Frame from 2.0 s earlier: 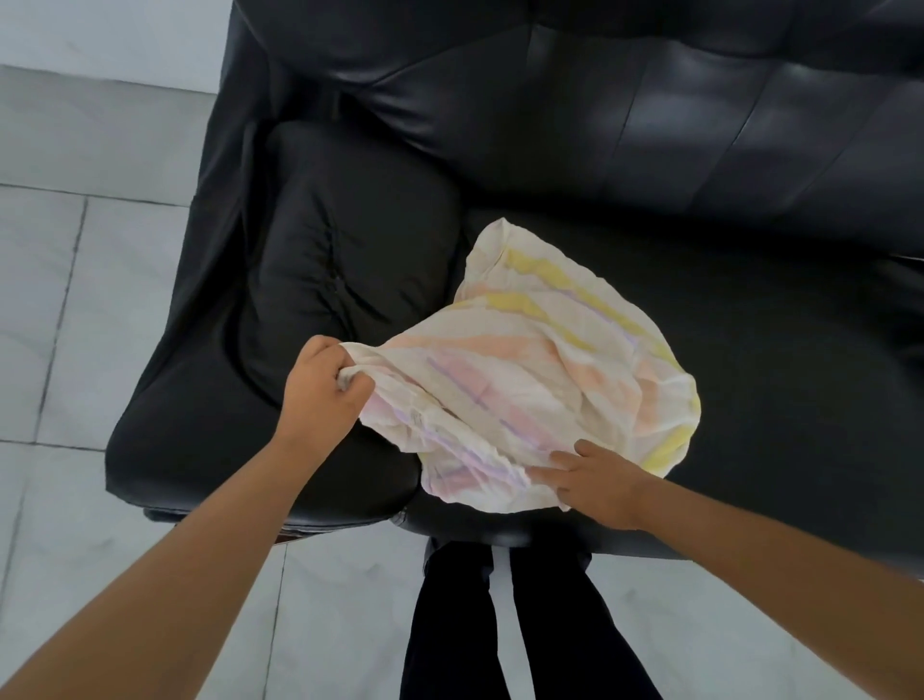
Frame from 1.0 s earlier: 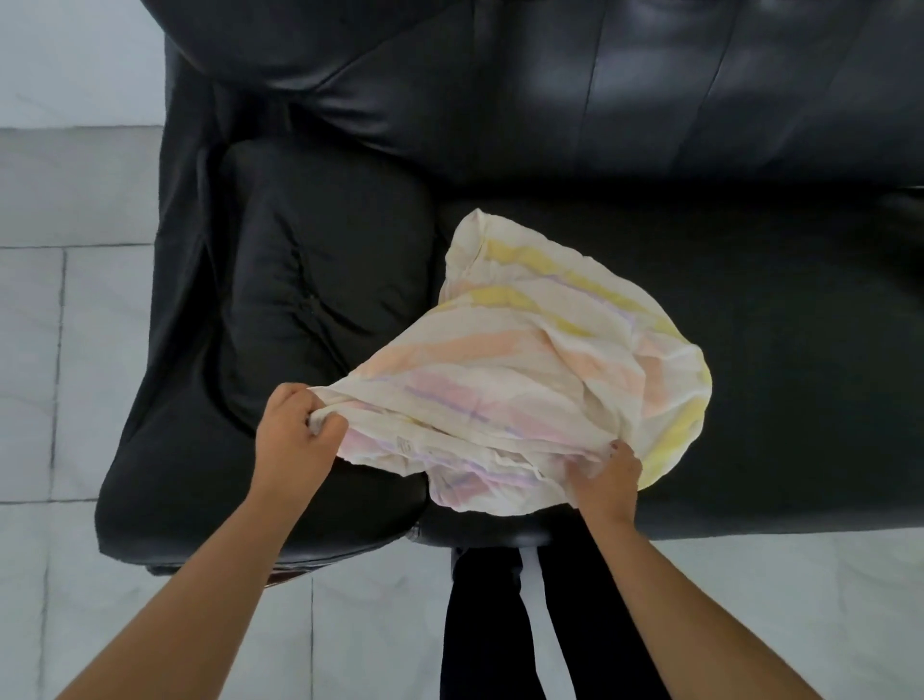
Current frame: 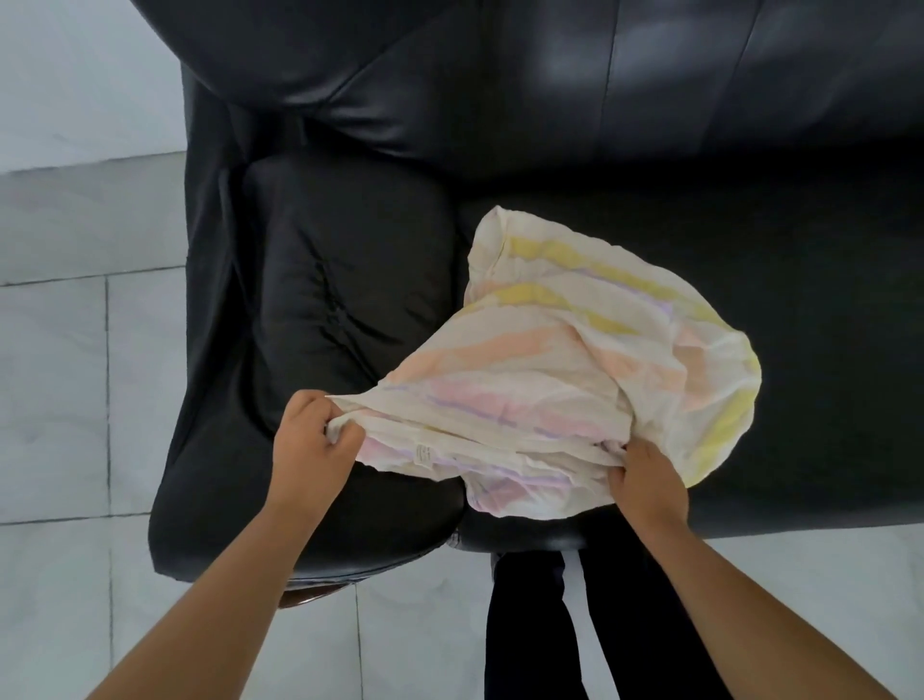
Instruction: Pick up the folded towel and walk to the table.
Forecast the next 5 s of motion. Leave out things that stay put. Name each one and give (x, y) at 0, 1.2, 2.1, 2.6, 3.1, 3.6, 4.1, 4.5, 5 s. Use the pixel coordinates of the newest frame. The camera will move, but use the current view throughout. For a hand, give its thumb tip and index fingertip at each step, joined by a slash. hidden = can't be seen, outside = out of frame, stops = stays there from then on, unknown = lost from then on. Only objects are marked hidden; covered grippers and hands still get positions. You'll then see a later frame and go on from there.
white towel with pastel stripes: (560, 369) hidden hidden hidden outside (782, 399) (783, 388) (857, 413) outside

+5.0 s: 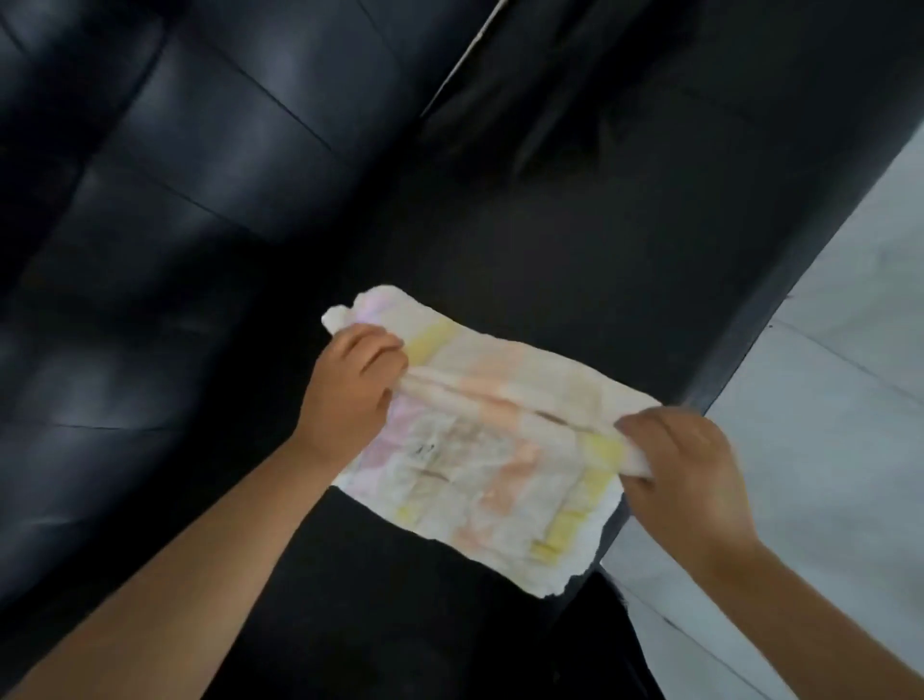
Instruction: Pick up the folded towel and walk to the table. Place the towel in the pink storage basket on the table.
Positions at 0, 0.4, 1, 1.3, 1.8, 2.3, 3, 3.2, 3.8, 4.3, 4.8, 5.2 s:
white towel with pastel stripes: (488, 437) (478, 455) (456, 488) (469, 474) (495, 505) outside hidden hidden hidden hidden hidden hidden
left hand: (382, 372)/(395, 364) (365, 532)/(348, 494) (335, 466)/(328, 466) (378, 474)/(304, 421) (428, 514)/(412, 473) outside unknown
right hand: (652, 457)/(623, 423) (574, 579)/(587, 565) (548, 578)/(555, 569) (545, 557)/(595, 533) (580, 534)/(607, 528) outside unknown

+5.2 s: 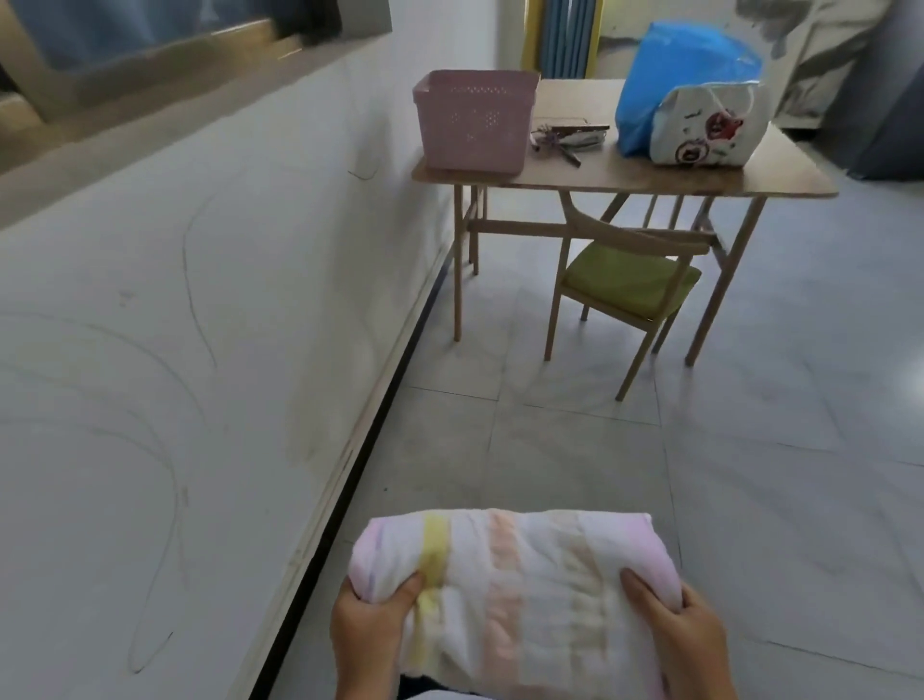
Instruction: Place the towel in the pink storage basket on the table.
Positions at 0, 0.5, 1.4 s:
white towel with pastel stripes: (515, 599) (479, 288) (469, 49)
left hand: (425, 574)/(379, 563) (434, 277)/(408, 279) (439, 41)/(425, 37)
right hand: (613, 575)/(633, 588) (537, 280)/(540, 279) (504, 32)/(506, 34)

